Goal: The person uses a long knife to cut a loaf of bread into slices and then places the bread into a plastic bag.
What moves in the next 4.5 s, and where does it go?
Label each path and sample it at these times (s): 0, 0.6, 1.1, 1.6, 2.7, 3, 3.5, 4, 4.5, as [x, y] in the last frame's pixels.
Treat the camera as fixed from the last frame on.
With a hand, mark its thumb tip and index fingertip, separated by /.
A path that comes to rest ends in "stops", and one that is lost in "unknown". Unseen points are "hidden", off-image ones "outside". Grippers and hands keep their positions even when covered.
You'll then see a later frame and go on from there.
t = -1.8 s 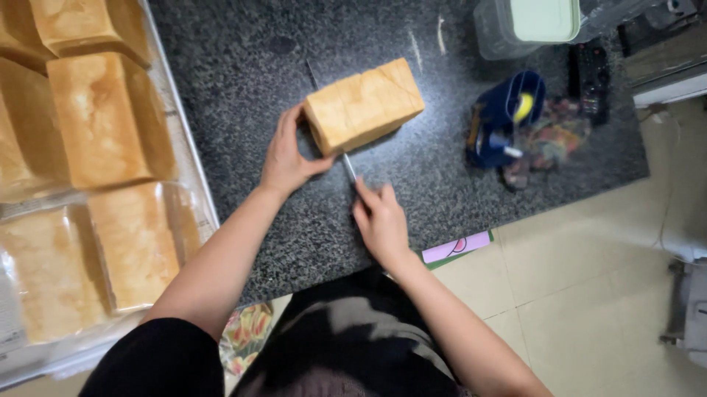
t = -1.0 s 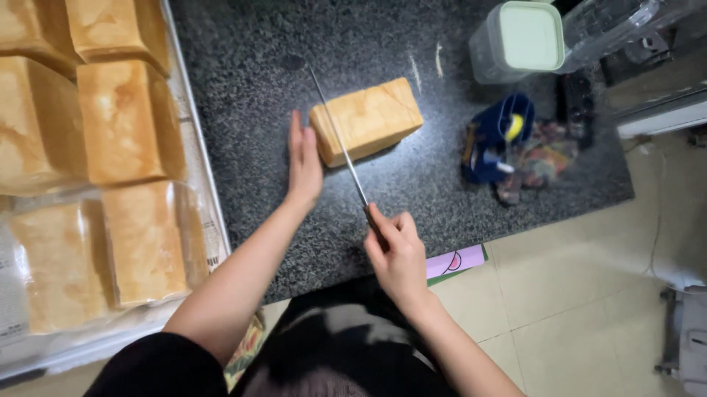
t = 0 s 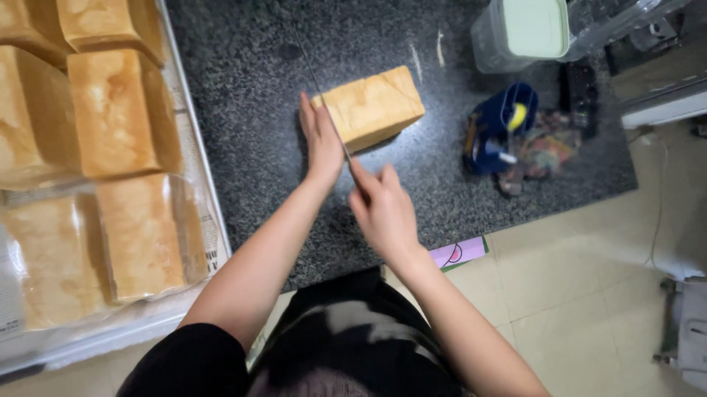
long bread knife: [335, 130] [335, 129] [347, 151] [357, 181] [353, 179] [335, 124] [365, 208] [427, 217] [499, 55]
left hand: [318, 106]/[302, 93] [317, 107]/[303, 91] [318, 111]/[305, 94] [318, 110]/[307, 93] [316, 110]/[304, 92] [313, 112]/[302, 94] [309, 112]/[299, 96] [309, 142]/[324, 134] [327, 124]/[312, 119]
right hand: [355, 193]/[354, 161] [349, 189]/[348, 158] [360, 212]/[361, 184] [372, 242]/[374, 215] [363, 236]/[365, 211] [347, 194]/[350, 167] [383, 273]/[385, 251] [436, 285]/[444, 267] [469, 134]/[467, 132]

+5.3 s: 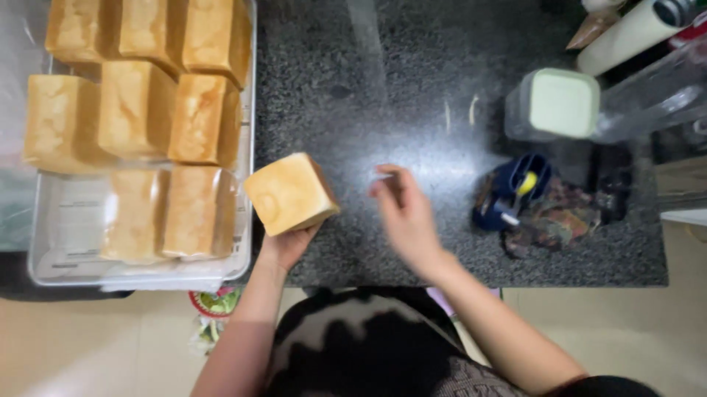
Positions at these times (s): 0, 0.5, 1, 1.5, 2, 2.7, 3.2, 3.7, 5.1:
loaf of bread: [292, 195] [302, 237] [309, 227] [274, 191] [273, 198] [389, 185] [438, 184] [406, 168] [374, 181]
long bread knife: [373, 94] [357, 241] [396, 172] [380, 156] [367, 141] [653, 187] [555, 327] [472, 204] [428, 154]
left hand: [279, 197]/[299, 188] [253, 216]/[291, 205] [274, 217]/[297, 209] [264, 194]/[286, 186] [256, 199]/[282, 189] [361, 185]/[378, 184] [402, 181]/[420, 184] [355, 169]/[381, 161] [349, 210]/[361, 198]
right hand: [378, 186]/[379, 170] [385, 255]/[381, 243] [419, 213]/[413, 197] [402, 199]/[396, 197] [379, 172]/[375, 160] [570, 242]/[588, 231] [507, 367]/[519, 359] [475, 240]/[478, 226] [464, 184]/[457, 171]

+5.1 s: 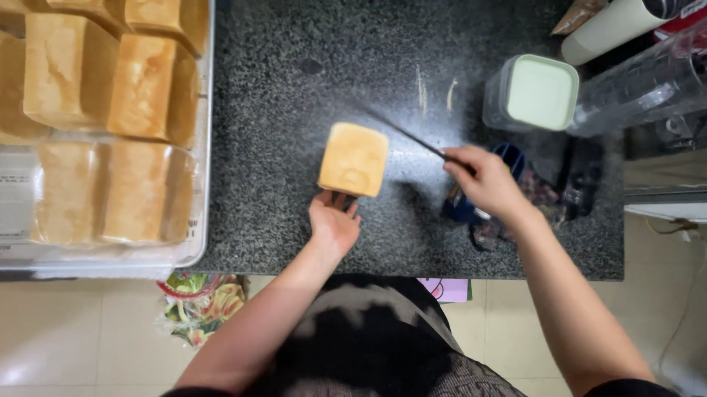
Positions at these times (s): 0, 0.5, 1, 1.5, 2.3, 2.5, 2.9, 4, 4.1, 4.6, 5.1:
long bread knife: [411, 136] [378, 104] [335, 86] stops
clear plastic bag: hidden hidden hidden [69, 223] [46, 206] [4, 234] [159, 188] [263, 200] [209, 201] [242, 218] [395, 291]
left hand: [326, 191]/[340, 179] [308, 201]/[322, 194] [228, 257]/[238, 266] [87, 286]/[70, 269] [117, 278]/[87, 254] [127, 268]/[102, 244] [138, 254]/[103, 227] [172, 118]/[183, 116] [212, 131]/[199, 131] [288, 198]/[277, 168] [321, 209]/[312, 210]
right hand: [445, 171]/[439, 157] [414, 177]/[413, 151] [310, 244]/[305, 243] [129, 260]/[129, 249] [110, 230]/[112, 227] [68, 196]/[77, 189] [250, 151]/[245, 163] [350, 254]/[352, 242] [355, 227]/[352, 212] [342, 190]/[330, 163] [561, 283]/[495, 283]

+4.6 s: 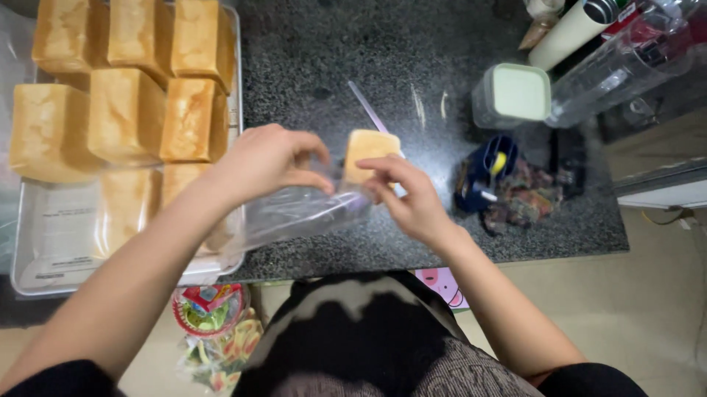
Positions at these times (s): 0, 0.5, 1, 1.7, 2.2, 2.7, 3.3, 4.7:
loaf of bread: [371, 158] [371, 158] [371, 158] [371, 158] [371, 158] [371, 158] [371, 158] [375, 177]
clear plastic bag: [296, 212] [438, 228] [364, 31] [386, 88] [387, 123] [389, 141] [377, 149] [380, 165]
left hand: [332, 194]/[318, 173] [362, 196]/[353, 200] [331, 64]/[350, 55] [332, 137]/[344, 128] [331, 167]/[341, 166] [333, 179]/[336, 171] [336, 164]/[337, 163] [406, 133]/[406, 130]
right hand: [371, 188]/[360, 166] [553, 186]/[510, 209] [463, 90]/[461, 105] [432, 141]/[427, 137] [415, 177]/[408, 176] [399, 182]/[396, 174] [391, 181]/[392, 171] [381, 182]/[386, 173]

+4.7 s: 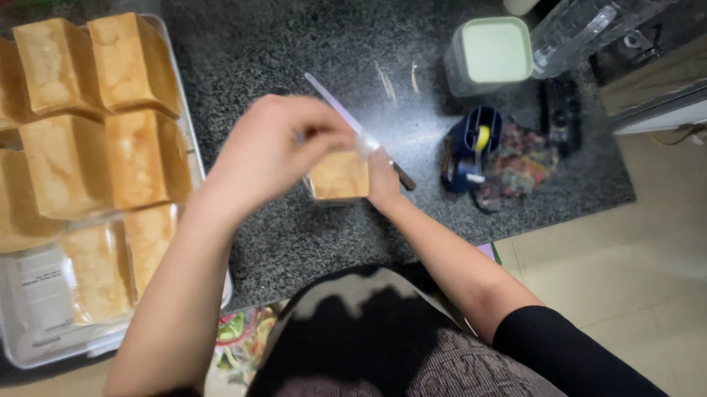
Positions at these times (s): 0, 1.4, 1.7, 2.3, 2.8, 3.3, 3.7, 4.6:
loaf of bread: [339, 174] [323, 173] [311, 162] [290, 147] [300, 169] [311, 217] [322, 186] [337, 188]
clear plastic bag: [342, 160] [301, 141] [298, 146] [302, 130] [309, 156] [322, 200] [338, 184] [338, 182]
left hand: [346, 140]/[348, 134] [284, 156]/[329, 154] [321, 233]/[298, 193] [254, 132]/[262, 151] [246, 133]/[251, 166] [313, 156]/[300, 162] [374, 225]/[349, 193] [316, 238]/[251, 156]
right hand: [357, 164]/[362, 153] [351, 136]/[324, 154] [367, 216]/[354, 182] [345, 107]/[351, 111] [365, 151]/[380, 151] [362, 168]/[374, 158] [291, 172]/[291, 163] [412, 194]/[407, 145]

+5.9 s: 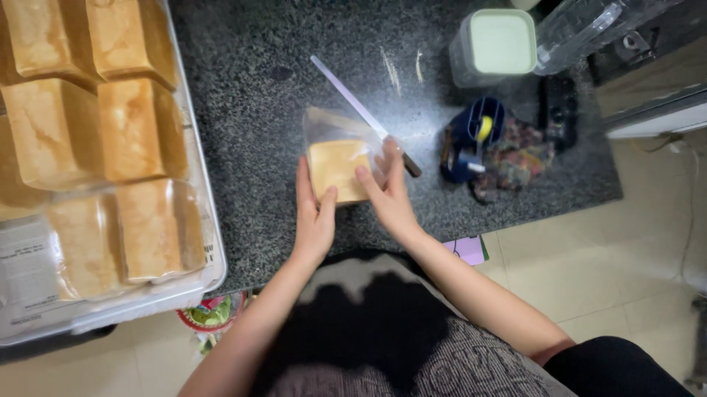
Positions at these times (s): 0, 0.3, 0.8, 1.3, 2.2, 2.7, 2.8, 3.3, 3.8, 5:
loaf of bread: [339, 172] [340, 173] [340, 172] [334, 167] [339, 166] [344, 176] [344, 176] [347, 173] [347, 180] [366, 170]
clear plastic bag: [341, 154] [340, 150] [339, 152] [334, 147] [339, 161] [343, 165] [344, 166] [347, 165] [347, 180] [368, 168]
left hand: [332, 189]/[303, 157] [328, 172]/[302, 153] [321, 180]/[304, 155] [321, 178]/[305, 153] [343, 211]/[349, 176] [341, 213]/[352, 183] [342, 211]/[352, 182] [340, 215]/[353, 177] [342, 218]/[349, 180] [354, 210]/[364, 175]
right hand: [363, 172]/[391, 141] [355, 170]/[372, 143] [354, 177]/[370, 143] [339, 197]/[340, 159] [373, 169]/[383, 126] [337, 147]/[320, 141] [332, 144]/[328, 139] [348, 152]/[345, 83] [342, 182]/[329, 165] [499, 144]/[481, 146]

